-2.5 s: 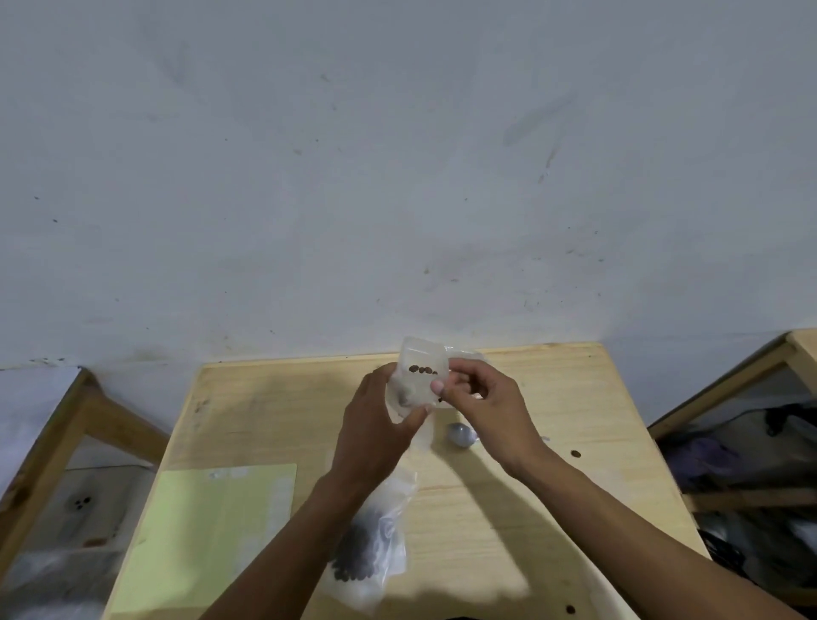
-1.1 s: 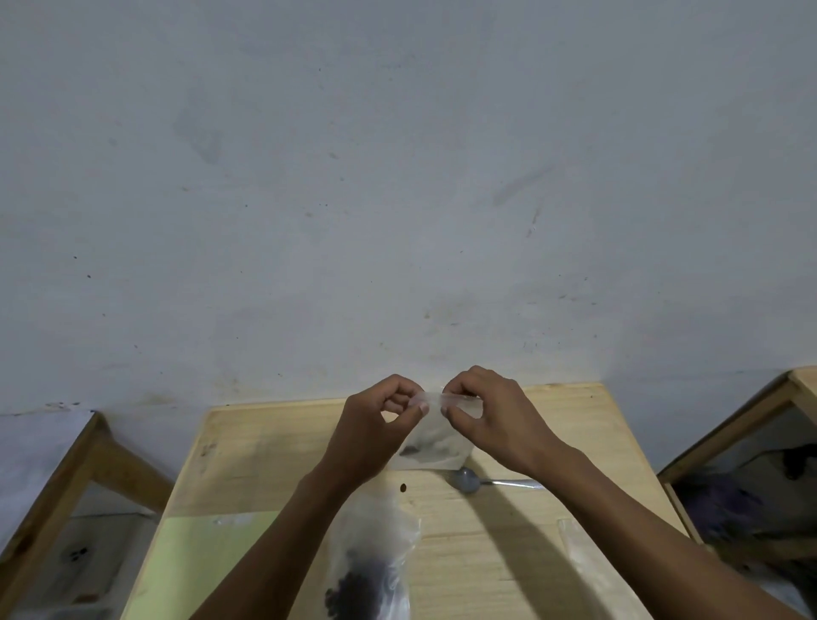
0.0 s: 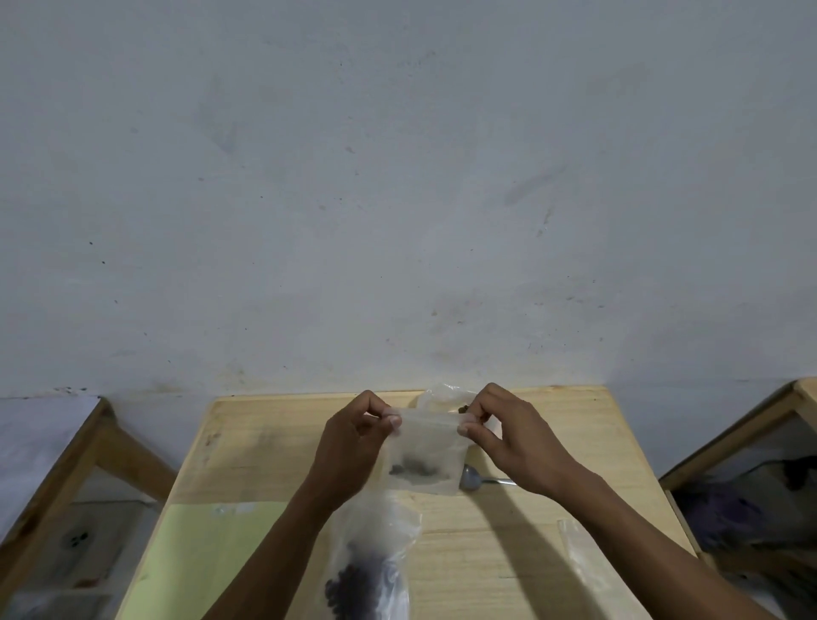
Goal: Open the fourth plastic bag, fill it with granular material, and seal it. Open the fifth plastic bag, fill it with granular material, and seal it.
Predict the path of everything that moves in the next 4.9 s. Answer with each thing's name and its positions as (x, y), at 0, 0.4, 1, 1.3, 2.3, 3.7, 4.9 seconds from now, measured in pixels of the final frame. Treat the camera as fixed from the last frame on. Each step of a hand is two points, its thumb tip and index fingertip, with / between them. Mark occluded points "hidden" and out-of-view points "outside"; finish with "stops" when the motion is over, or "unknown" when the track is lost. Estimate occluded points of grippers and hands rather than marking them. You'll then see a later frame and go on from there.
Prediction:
clear zip bag with coffee beans: (425, 450) (425, 462) (390, 526) (380, 560) (374, 555) stops
clear zip bag: (594, 569) (594, 569) (594, 569) (594, 569) (594, 569) (541, 455) (482, 425)
left hand: (394, 417)/(389, 425) (398, 419)/(398, 424) (363, 483)/(358, 477) (360, 558)/(351, 533) (472, 500)/(476, 482) (505, 424)/(510, 433) (458, 437)/(457, 393)
right hand: (462, 426)/(472, 432) (448, 424)/(456, 431) (427, 524)/(424, 515) (422, 571)/(419, 575) (564, 507)/(578, 477) (522, 438)/(513, 433) (500, 404)/(484, 401)

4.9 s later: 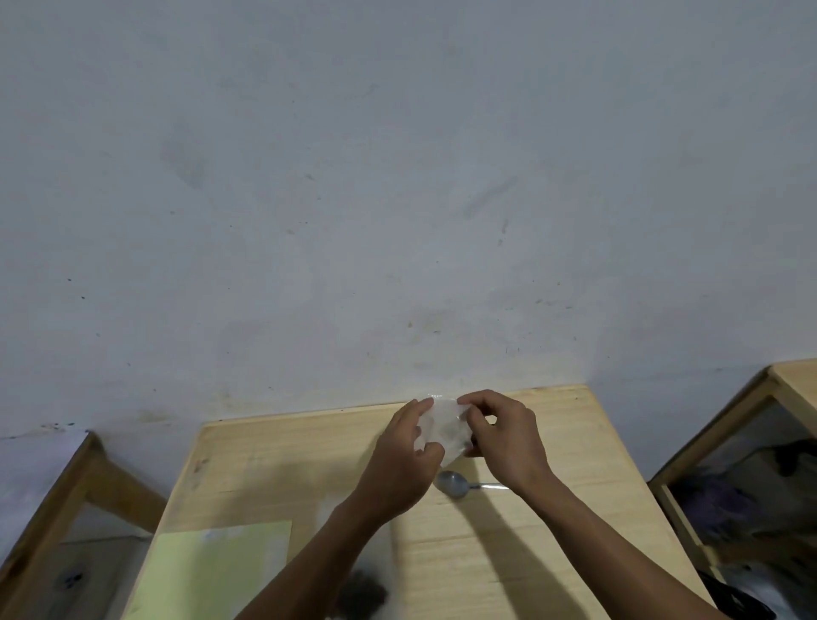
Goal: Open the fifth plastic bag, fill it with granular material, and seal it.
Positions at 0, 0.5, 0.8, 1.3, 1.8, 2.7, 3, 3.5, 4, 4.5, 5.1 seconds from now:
clear zip bag: (443, 428) (435, 430) (429, 435) (378, 449) (391, 448) (436, 461) (433, 457) (414, 429) (414, 432) (431, 461) (445, 459)
metal spoon: (475, 486) (475, 486) (475, 486) (474, 485) (473, 449) (487, 439) (486, 439) (491, 394) (461, 393) (479, 418) (487, 442)
left hand: (434, 444)/(434, 401) (449, 448)/(416, 399) (441, 455)/(416, 415) (391, 472)/(363, 435) (394, 477)/(382, 430) (429, 484)/(432, 432) (430, 486)/(428, 429) (422, 455)/(400, 415) (423, 459)/(399, 426) (431, 497)/(425, 443) (444, 491)/(437, 435)
right hand: (474, 409)/(459, 407) (472, 409)/(450, 405) (470, 409)/(455, 410) (499, 492)/(494, 488) (506, 461)/(499, 459) (512, 436)/(501, 432) (510, 441)/(501, 434) (528, 381)/(516, 377) (481, 386)/(466, 381) (496, 437)/(480, 413) (514, 450)/(502, 443)

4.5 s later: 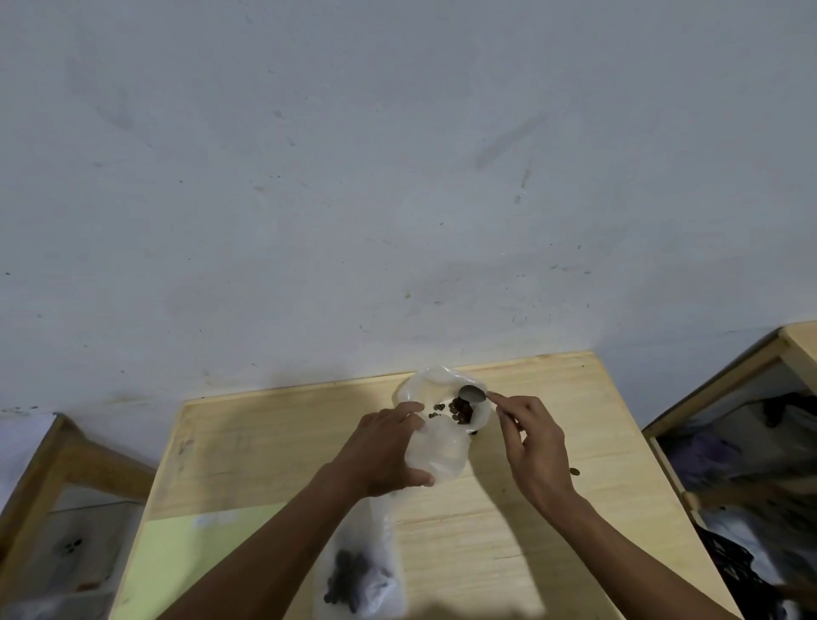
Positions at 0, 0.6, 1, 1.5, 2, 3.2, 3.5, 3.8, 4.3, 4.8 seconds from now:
clear zip bag: (437, 450) (452, 449) (448, 456) (438, 450) (436, 443) (444, 459) (444, 463) (447, 454) (443, 467) (433, 452)
metal spoon: (486, 399) (493, 419) (486, 427) (497, 413) (507, 415) (482, 407) (479, 413) (479, 417) (469, 427) (477, 429)
right hand: (504, 417)/(488, 393) (520, 426)/(507, 418) (508, 431)/(494, 426) (530, 415)/(515, 407) (542, 416)/(526, 409) (509, 410)/(496, 400) (507, 420)/(493, 413) (514, 422)/(499, 417) (498, 430)/(484, 424) (498, 434)/(487, 427)

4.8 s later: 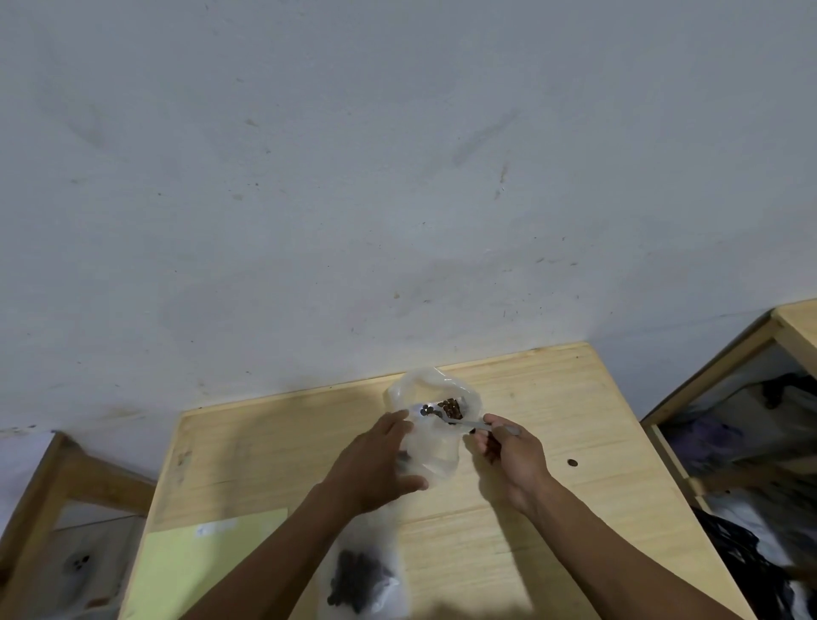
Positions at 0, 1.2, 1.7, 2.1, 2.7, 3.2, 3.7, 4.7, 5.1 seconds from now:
clear zip bag: (429, 450) (431, 447) (432, 471) (437, 470) (438, 461) (438, 462) (440, 470) (440, 475) (436, 467)
metal spoon: (472, 424) (479, 430) (480, 427) (487, 418) (508, 414) (503, 416) (468, 429) (496, 439) (508, 424)
left hand: (432, 481)/(418, 422) (436, 476)/(420, 426) (432, 500)/(424, 450) (442, 498)/(431, 446) (454, 477)/(430, 430) (453, 474)/(430, 431) (451, 497)/(435, 450) (453, 503)/(436, 449) (452, 485)/(429, 437)
right hand: (493, 429)/(482, 422) (498, 432)/(486, 427) (508, 444)/(501, 430) (512, 431)/(503, 420) (546, 417)/(529, 411) (543, 419)/(523, 415) (493, 447)/(490, 436) (532, 441)/(516, 434) (551, 418)/(530, 419)

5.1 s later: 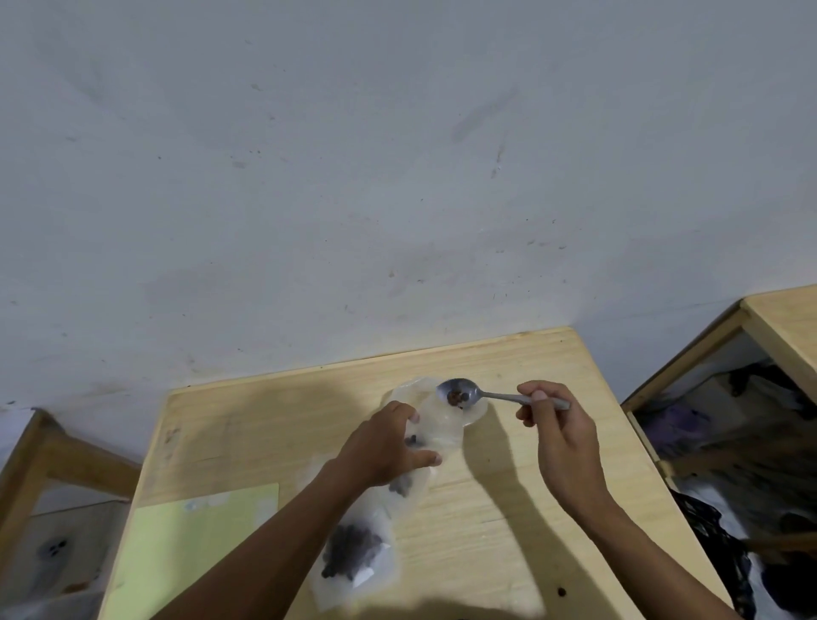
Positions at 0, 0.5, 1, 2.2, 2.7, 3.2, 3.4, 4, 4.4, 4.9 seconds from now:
clear zip bag: (426, 441) (430, 441) (431, 424) (429, 418) (420, 417) (396, 408) (388, 409) (402, 416) (425, 407) (425, 431)
metal spoon: (498, 396) (490, 421) (475, 420) (506, 409) (481, 373) (500, 372) (483, 425) (474, 443) (467, 445) (467, 445)
left hand: (442, 457)/(420, 413) (434, 466)/(422, 421) (434, 447)/(424, 405) (441, 444)/(424, 398) (437, 430)/(412, 385) (412, 422)/(384, 388) (408, 425)/(374, 391) (422, 432)/(383, 391) (415, 407)/(398, 391) (407, 395)/(407, 399)
right hand: (539, 390)/(519, 391) (524, 420)/(508, 413) (488, 430)/(487, 424) (542, 408)/(524, 400) (514, 359)/(497, 358) (546, 365)/(540, 364) (525, 420)/(518, 417) (496, 415)/(504, 408) (461, 379)/(457, 404) (436, 400)/(436, 399)

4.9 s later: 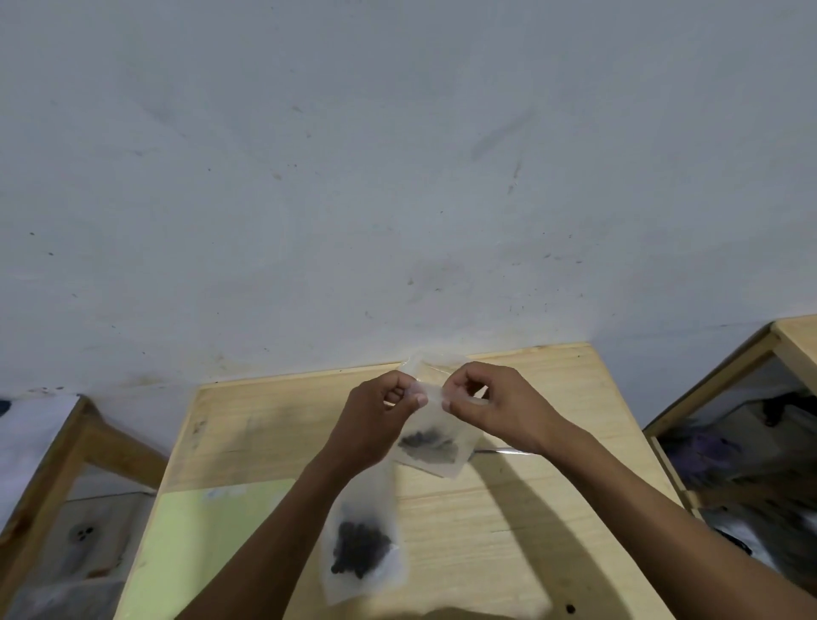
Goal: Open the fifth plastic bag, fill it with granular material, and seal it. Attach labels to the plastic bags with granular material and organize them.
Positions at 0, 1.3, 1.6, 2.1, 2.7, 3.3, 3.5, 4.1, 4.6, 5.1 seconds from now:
clear zip bag: (437, 431) (351, 446) (226, 472) (74, 545) (141, 481) (164, 449) (156, 443) (184, 440) (254, 435) (256, 419)
small white sticker label: hidden hidden hidden hidden (202, 453) (161, 393) (162, 393) (187, 405) (254, 407) (255, 395)
left hand: (421, 397)/(421, 400) (322, 434)/(330, 438) (187, 465)/(198, 467) (35, 538)/(51, 537) (124, 463)/(136, 454) (156, 406)/(171, 391) (164, 393)/(178, 397) (190, 398)/(193, 400) (249, 449)/(238, 432) (253, 430)/(237, 413)
right hand: (448, 402)/(448, 401) (386, 393)/(402, 413) (329, 428)/(320, 431) (262, 555)/(260, 544) (231, 440)/(215, 447) (189, 380)/(189, 362) (190, 381)/(189, 360) (211, 408)/(229, 414) (280, 450)/(293, 417) (264, 442)/(283, 420)

